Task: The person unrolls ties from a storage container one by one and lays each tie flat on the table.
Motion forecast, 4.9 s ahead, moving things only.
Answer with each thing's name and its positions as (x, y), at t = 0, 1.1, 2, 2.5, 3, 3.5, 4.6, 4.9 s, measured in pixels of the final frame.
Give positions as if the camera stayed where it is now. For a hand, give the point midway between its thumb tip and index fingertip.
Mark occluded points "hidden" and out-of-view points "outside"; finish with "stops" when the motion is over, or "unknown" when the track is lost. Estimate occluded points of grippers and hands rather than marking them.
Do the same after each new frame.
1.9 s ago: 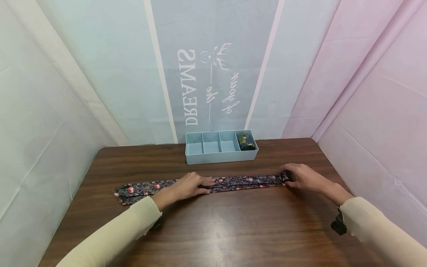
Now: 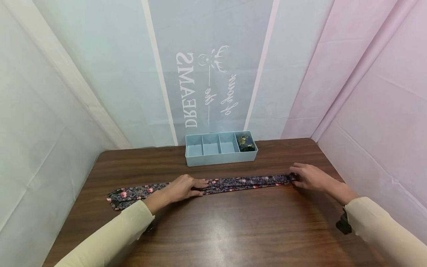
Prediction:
left hand: (209, 191) (207, 191) (203, 191) (203, 191) (202, 192) (201, 192) (156, 177) (139, 179)

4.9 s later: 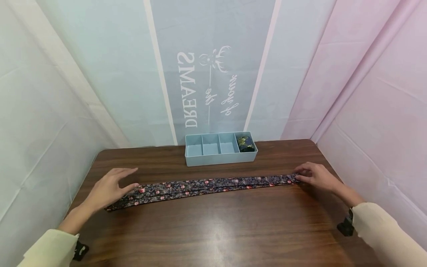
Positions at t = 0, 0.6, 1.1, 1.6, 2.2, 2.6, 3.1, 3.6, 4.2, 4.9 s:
dark tie with pink flowers: (207, 186) (206, 186) (207, 186) (206, 187) (207, 186) (207, 186) (208, 185) (211, 174) (215, 171) (215, 171)
left hand: (138, 179) (119, 188) (117, 195) (118, 198) (119, 198) (118, 195) (117, 188) (122, 176) (128, 172) (133, 177)
right hand: (301, 176) (300, 176) (299, 176) (299, 178) (300, 179) (302, 177) (304, 170) (307, 160) (307, 156) (303, 157)

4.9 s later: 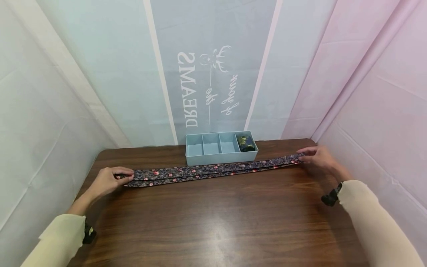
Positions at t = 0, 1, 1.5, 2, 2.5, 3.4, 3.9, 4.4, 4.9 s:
left hand: (134, 177) (135, 180) (136, 178) (144, 165) (159, 154) (184, 147) (195, 144) (202, 143) (204, 143)
right hand: (303, 157) (300, 160) (301, 156) (297, 146) (288, 139) (265, 133) (254, 138) (249, 141) (248, 142)

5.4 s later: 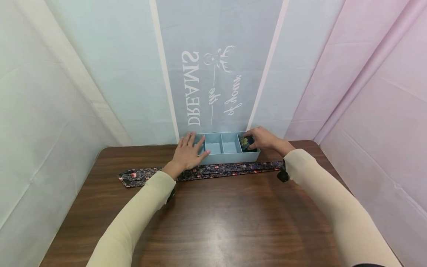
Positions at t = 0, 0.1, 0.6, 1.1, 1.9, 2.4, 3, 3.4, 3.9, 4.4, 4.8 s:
navy tie with green flowers: (247, 143) (246, 143) (247, 143) (247, 143) (248, 134) (247, 138) (241, 148) (239, 154) (235, 163) (230, 175) (227, 180)
right hand: (249, 143) (249, 142) (249, 142) (250, 140) (254, 130) (252, 132) (246, 143) (243, 149) (239, 158) (233, 170) (230, 176)

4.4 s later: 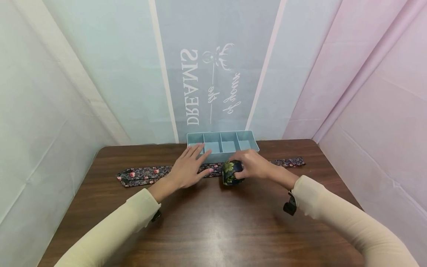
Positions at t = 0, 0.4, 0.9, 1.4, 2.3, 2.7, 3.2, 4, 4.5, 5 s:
navy tie with green flowers: (232, 174) (229, 179) (226, 183) (225, 183) (226, 184) (225, 184) (226, 183) (230, 183) (232, 184) (235, 187)
left hand: (214, 160) (214, 168) (217, 177) (221, 184) (218, 186) (218, 187) (214, 188) (224, 190) (223, 192) (219, 193)
right hand: (234, 168) (231, 174) (229, 179) (228, 179) (228, 179) (229, 180) (233, 178) (236, 178) (240, 182) (245, 183)

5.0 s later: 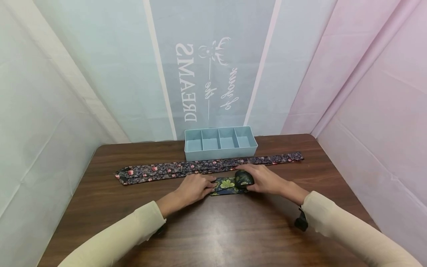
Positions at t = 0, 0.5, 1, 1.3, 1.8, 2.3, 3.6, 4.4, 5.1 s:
left hand: (218, 190) (211, 191) (206, 191) (206, 191) (207, 191) (226, 186) (228, 191) (220, 192) (207, 191)
right hand: (243, 179) (249, 179) (256, 179) (261, 179) (271, 180) (270, 179) (264, 179) (269, 179) (275, 177)

